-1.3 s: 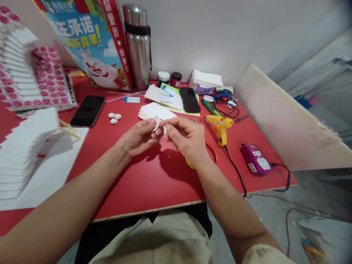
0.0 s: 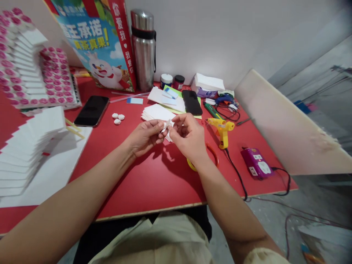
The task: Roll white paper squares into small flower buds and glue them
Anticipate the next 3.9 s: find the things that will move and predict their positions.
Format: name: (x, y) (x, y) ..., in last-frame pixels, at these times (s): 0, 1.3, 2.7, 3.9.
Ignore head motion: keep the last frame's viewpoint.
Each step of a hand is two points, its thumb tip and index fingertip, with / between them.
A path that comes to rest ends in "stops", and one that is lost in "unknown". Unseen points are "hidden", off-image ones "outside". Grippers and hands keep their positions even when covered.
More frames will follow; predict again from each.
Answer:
small rolled white paper bud: (167, 130) (169, 131) (169, 131) (162, 121)
left hand: (168, 124)/(166, 129) (172, 127)/(171, 126) (169, 127)/(168, 128) (159, 121)/(162, 122)

